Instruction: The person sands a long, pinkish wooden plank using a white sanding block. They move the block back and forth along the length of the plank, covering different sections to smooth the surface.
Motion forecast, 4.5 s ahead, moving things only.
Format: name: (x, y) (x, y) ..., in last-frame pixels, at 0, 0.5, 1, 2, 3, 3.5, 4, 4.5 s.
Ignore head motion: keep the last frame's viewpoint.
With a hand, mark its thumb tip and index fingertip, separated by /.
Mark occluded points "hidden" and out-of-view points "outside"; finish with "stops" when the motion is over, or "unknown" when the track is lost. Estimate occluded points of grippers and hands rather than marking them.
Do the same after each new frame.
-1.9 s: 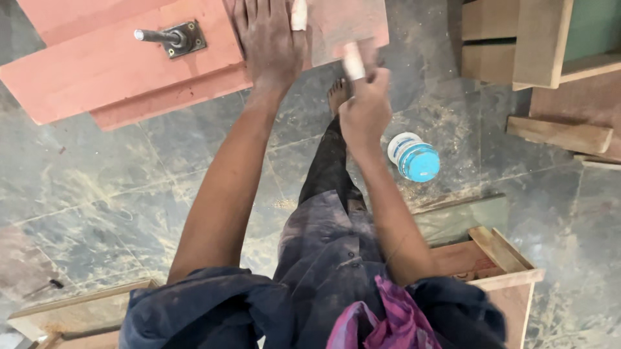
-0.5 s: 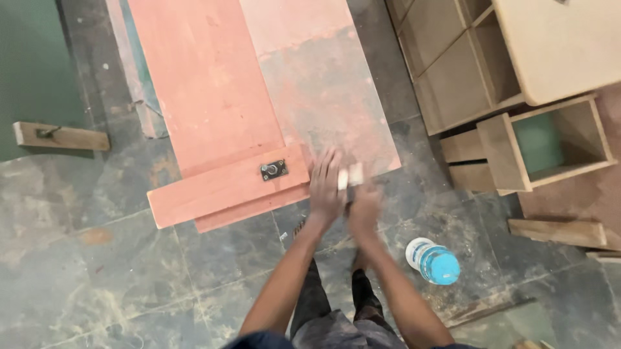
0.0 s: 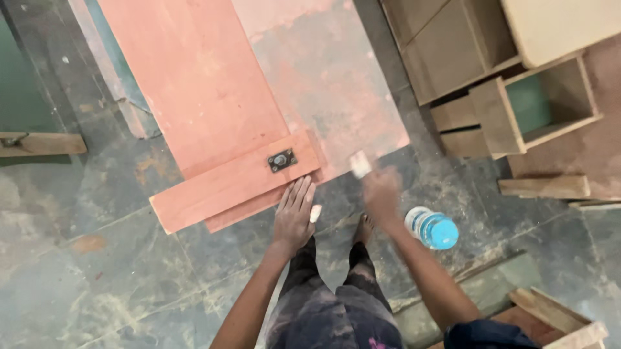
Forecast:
small folded grey sandpaper piece: (365, 160) (348, 174) (313, 187) (297, 194) (301, 189) (349, 163) (362, 156) (328, 173)
left hand: (317, 208)/(311, 185) (300, 217)/(294, 195) (302, 224)/(296, 201) (297, 223)/(288, 198) (299, 223)/(285, 197) (280, 222)/(266, 201) (271, 227)/(249, 207) (263, 206)/(238, 189)
right hand: (359, 186)/(351, 161) (344, 200)/(347, 174) (325, 203)/(320, 182) (313, 211)/(311, 187) (318, 210)/(315, 186) (340, 195)/(334, 168) (349, 186)/(352, 156) (334, 194)/(333, 168)

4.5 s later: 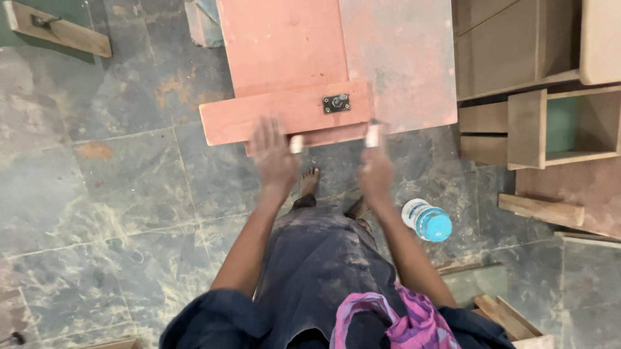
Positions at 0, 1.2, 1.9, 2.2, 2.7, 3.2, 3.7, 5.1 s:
small folded grey sandpaper piece: (376, 128) (433, 116) (378, 103) (378, 107) (372, 94) (371, 77) (377, 115) (376, 102)
left hand: (306, 144)/(287, 121) (326, 139)/(306, 110) (333, 110)/(311, 96) (336, 107)/(313, 92) (334, 109)/(312, 95) (333, 108)/(313, 93) (332, 106)/(312, 91) (360, 122)/(361, 99)
right hand: (375, 151)/(384, 125) (402, 141)/(412, 118) (376, 132)/(378, 106) (380, 129)/(375, 106) (373, 134)/(372, 115) (373, 123)/(370, 110) (379, 137)/(373, 105) (382, 124)/(376, 94)

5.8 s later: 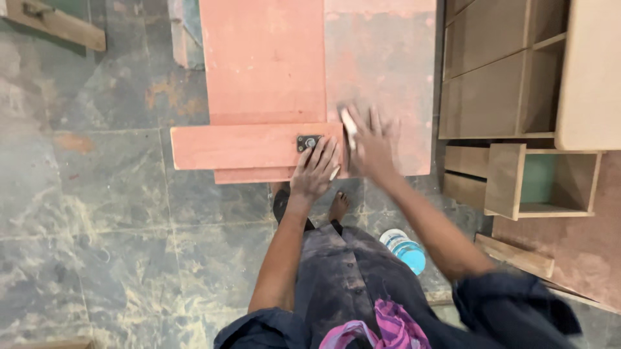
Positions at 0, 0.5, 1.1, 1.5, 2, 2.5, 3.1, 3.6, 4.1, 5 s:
small folded grey sandpaper piece: (346, 113) (314, 105) (389, 149) (419, 140) (392, 164) (381, 160) (427, 158) (423, 166) (433, 153) (414, 157)
left hand: (335, 165)/(336, 145) (337, 167)/(336, 146) (338, 164)/(337, 147) (337, 163)/(336, 144) (337, 163)/(337, 145) (337, 167)/(336, 147) (378, 192)/(385, 164) (365, 184)/(386, 163) (354, 190)/(375, 165) (358, 188)/(377, 167)
right hand: (355, 148)/(346, 121) (351, 122)/(318, 118) (387, 169)/(383, 143) (404, 163)/(418, 138) (388, 179)/(391, 152) (369, 184)/(378, 159) (404, 184)/(423, 161) (404, 191)/(424, 160) (405, 177)/(425, 153) (388, 165)/(407, 144)

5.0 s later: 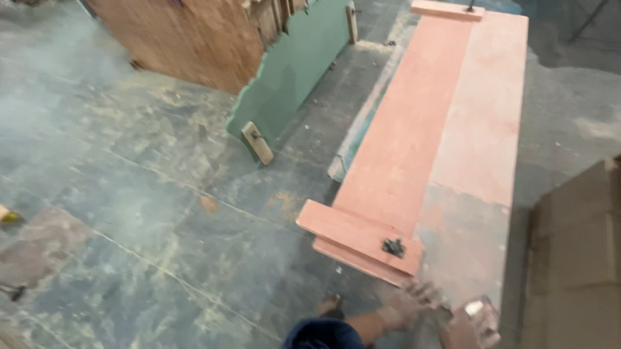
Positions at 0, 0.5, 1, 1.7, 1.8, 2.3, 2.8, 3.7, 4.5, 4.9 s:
small folded grey sandpaper piece: (480, 307) (463, 294) (430, 305) (442, 295) (443, 291) (446, 274) (444, 272) (419, 253) (423, 238) (419, 257)
left hand: (418, 314)/(443, 297) (418, 314)/(439, 290) (425, 309)/(427, 299) (432, 327)/(440, 293) (432, 324)/(439, 289) (440, 306)/(442, 277) (436, 302)/(439, 273) (398, 246)/(391, 224) (396, 250)/(397, 240) (397, 244)/(396, 241)
right hand: (453, 306)/(475, 292) (445, 304)/(451, 289) (429, 327)/(436, 301) (440, 311)/(440, 298) (442, 307)/(443, 293) (448, 288)/(448, 274) (444, 286)/(446, 273) (415, 261)/(422, 251) (417, 253)/(424, 240) (417, 252)/(426, 239)

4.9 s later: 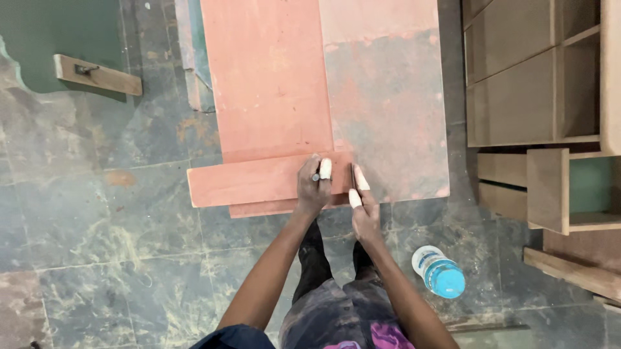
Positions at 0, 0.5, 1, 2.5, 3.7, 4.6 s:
small folded grey sandpaper piece: (353, 175) (348, 142) (372, 194) (363, 184) (309, 193) (301, 199)
left hand: (325, 167)/(321, 163) (326, 165)/(324, 167) (326, 164)/(326, 170) (309, 181)/(328, 169) (314, 175)/(333, 164) (314, 176)/(333, 167)
right hand: (349, 171)/(354, 147) (348, 170)/(354, 146) (375, 213)/(379, 192) (351, 185)/(374, 176) (281, 197)/(302, 197) (303, 197)/(324, 198)

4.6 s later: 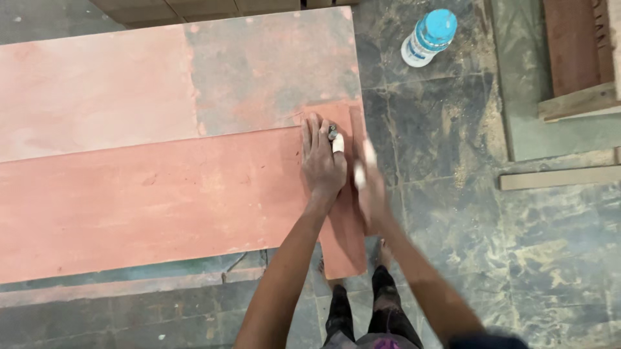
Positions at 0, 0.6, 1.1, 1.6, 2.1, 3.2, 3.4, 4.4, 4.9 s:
small folded grey sandpaper piece: (361, 158) (362, 150) (362, 188) (358, 197) (363, 240) (356, 122) (369, 247) (366, 150) (369, 169)
left hand: (336, 140)/(327, 121) (341, 137)/(326, 119) (343, 133)/(324, 113) (337, 141)/(319, 121) (344, 208)/(335, 184) (335, 210)/(334, 182) (341, 203)/(335, 180) (344, 201)/(334, 182) (389, 197)/(381, 171)
right hand: (358, 154)/(359, 135) (359, 160)/(364, 135) (364, 204)/(370, 179) (354, 228)/(365, 200) (361, 263)/(368, 238) (352, 140)/(360, 116) (375, 234)/(380, 210) (358, 162)/(376, 139) (414, 189)/(412, 176)

